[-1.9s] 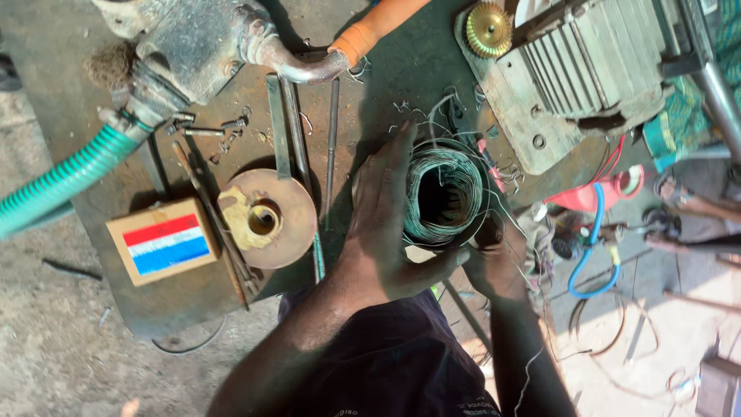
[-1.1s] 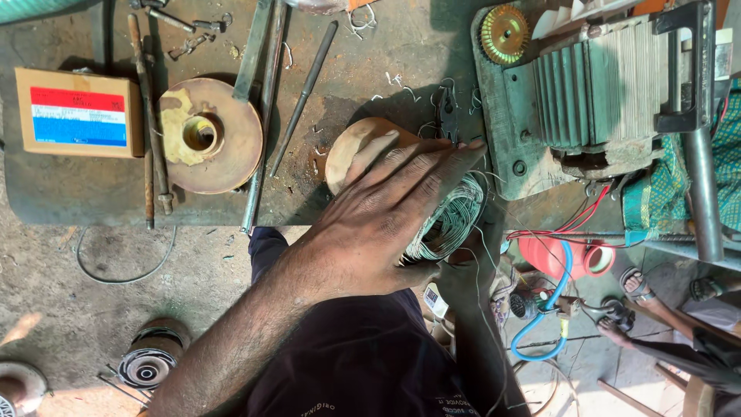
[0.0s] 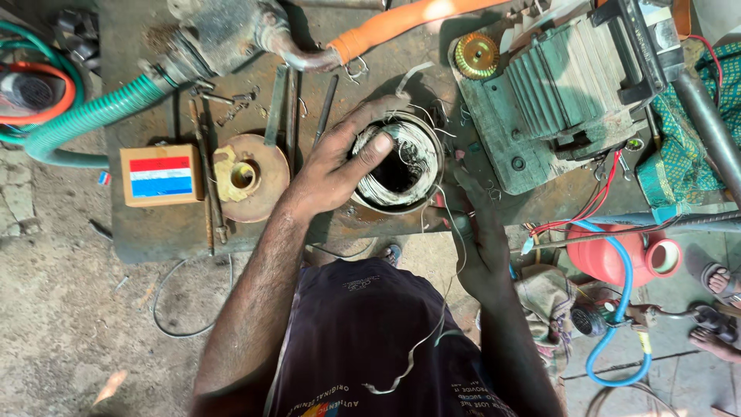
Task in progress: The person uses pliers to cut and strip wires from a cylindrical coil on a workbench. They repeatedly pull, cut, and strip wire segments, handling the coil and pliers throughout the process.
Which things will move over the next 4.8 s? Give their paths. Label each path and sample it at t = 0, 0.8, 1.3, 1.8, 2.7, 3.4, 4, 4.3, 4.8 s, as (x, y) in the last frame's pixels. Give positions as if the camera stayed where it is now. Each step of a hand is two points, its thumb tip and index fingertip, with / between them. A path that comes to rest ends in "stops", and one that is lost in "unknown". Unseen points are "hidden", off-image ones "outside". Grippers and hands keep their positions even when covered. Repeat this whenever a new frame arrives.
cylindrical motor stator with wire coil: (396, 164) (377, 157) (377, 157) (377, 157) (377, 157) (390, 162) (380, 159) (384, 163) (381, 157)
left hand: (391, 144)/(402, 103) (405, 235)/(403, 228) (287, 257)/(279, 283) (235, 252)/(273, 248) (142, 320)/(182, 246) (388, 206)/(422, 70) (377, 157)/(416, 47) (386, 179)/(409, 67) (383, 163)/(405, 55)
right hand: (453, 217)/(458, 177) (497, 207)/(487, 185) (531, 195)/(508, 178) (532, 202)/(508, 187) (528, 205)/(504, 192) (517, 217)/(491, 205) (512, 217)/(487, 204) (514, 217)/(488, 204) (463, 225)/(467, 190)

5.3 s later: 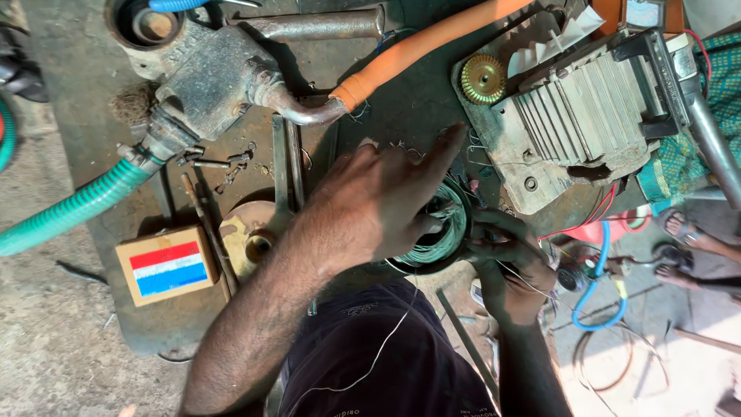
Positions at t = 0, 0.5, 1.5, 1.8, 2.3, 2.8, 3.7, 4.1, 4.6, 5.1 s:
cylindrical motor stator with wire coil: (428, 226) (415, 238) (436, 227) (423, 221) (432, 226) (433, 227) (429, 213) (422, 207) (432, 212) (430, 220)
left hand: (432, 222)/(459, 118) (404, 195)/(438, 142) (438, 250)/(459, 141) (422, 225)/(451, 138) (425, 261)/(443, 145) (421, 224)/(456, 134) (435, 261)/(445, 146) (429, 222)/(482, 150) (454, 228)/(503, 160) (424, 270)/(448, 161)
right hand: (469, 251)/(476, 245) (453, 255)/(466, 247) (462, 254)/(457, 230) (448, 270)/(456, 238) (429, 289)/(444, 232) (433, 275)/(453, 236) (439, 261)/(494, 219) (440, 267)/(487, 223) (443, 269)/(487, 223) (433, 273)/(467, 230)

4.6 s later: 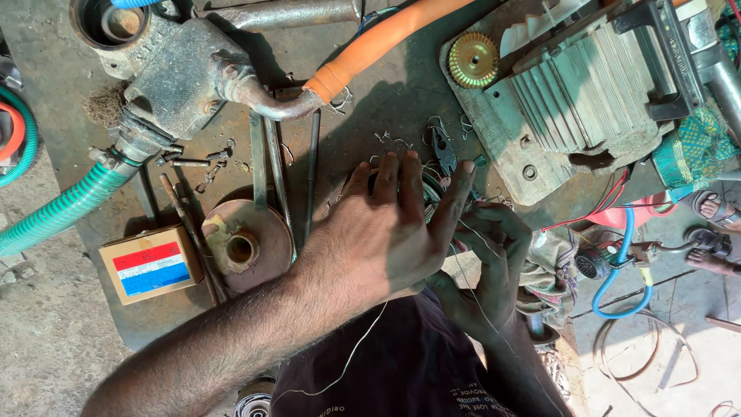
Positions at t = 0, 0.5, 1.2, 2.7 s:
cylindrical motor stator with wire coil: (408, 208) (411, 219) (397, 229) (405, 209)
left hand: (426, 227)/(471, 154) (396, 272)/(420, 154) (372, 246)/(393, 197) (402, 229)/(395, 205)
right hand: (420, 269)/(464, 221) (410, 272)/(445, 227) (375, 313)/(398, 256) (402, 284)/(410, 261)

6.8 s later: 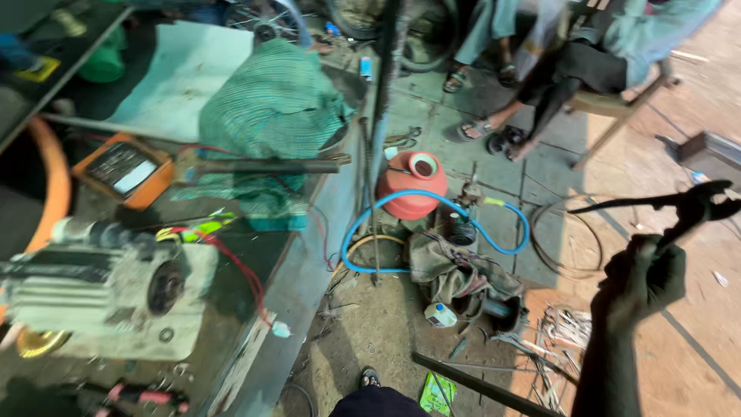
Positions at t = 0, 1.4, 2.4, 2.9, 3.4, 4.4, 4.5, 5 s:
large teal-handled cutting pliers: (689, 208) hidden outside outside outside outside outside outside
left hand: (70, 400)/(27, 374) outside outside outside outside outside outside outside
right hand: (655, 240)/(640, 249) outside outside outside outside outside outside outside

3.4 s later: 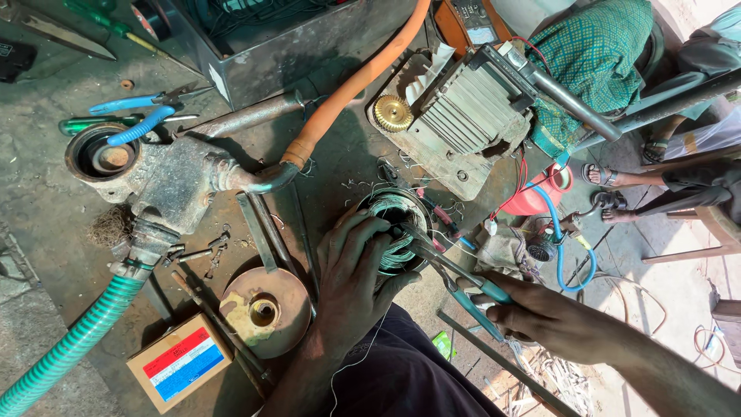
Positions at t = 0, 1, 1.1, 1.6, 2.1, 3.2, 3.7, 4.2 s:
large teal-handled cutting pliers: (446, 269) (441, 282) (443, 281) (436, 279) (435, 273) (428, 287) (435, 298) (430, 309)
left hand: (420, 280)/(390, 235) (413, 284)/(392, 243) (414, 284)/(392, 245) (415, 281)/(390, 243) (414, 273)/(391, 240) (412, 279)/(388, 246) stops
right hand: (493, 314)/(478, 272) (441, 332)/(466, 326) (444, 329)/(465, 325) (454, 320)/(469, 323) (468, 323)/(462, 325) (445, 323)/(452, 319) (456, 338)/(454, 340) (438, 332)/(433, 321)

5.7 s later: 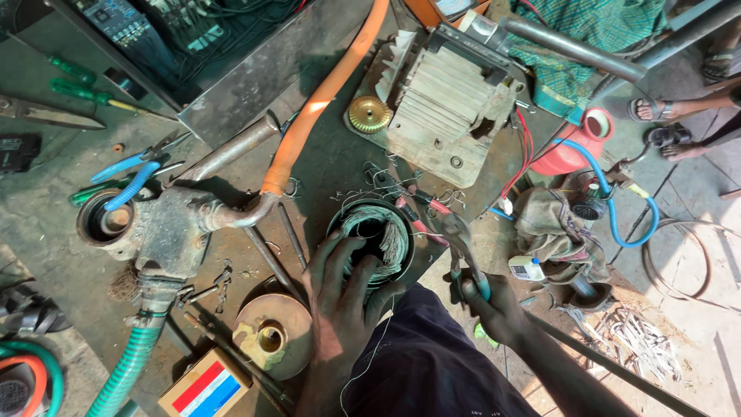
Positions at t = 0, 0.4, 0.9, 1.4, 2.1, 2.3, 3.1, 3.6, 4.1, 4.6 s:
cylindrical motor stator with wire coil: (372, 240) (373, 239) (374, 237) (375, 237) (372, 238) (374, 237) (373, 242) (393, 241) (400, 231) (393, 228)
large teal-handled cutting pliers: (465, 261) (469, 279) (438, 201) (461, 199) stops
left hand: (405, 284)/(375, 258) (397, 272)/(376, 257) (374, 259)/(366, 252) (370, 258)/(359, 257) (376, 258)/(363, 257) (387, 255)/(364, 252) (356, 241)/(323, 214) (403, 269)/(381, 155) (400, 259)/(390, 143) (402, 253)/(369, 156)
right hand: (462, 285)/(451, 286) (485, 296)/(480, 278) (445, 220)/(455, 186) (424, 260)/(441, 240) (395, 224)/(386, 180) (387, 211)/(385, 182) (389, 199)/(398, 197) (491, 264)/(499, 194) (606, 170)/(606, 149) (509, 196)/(500, 173)

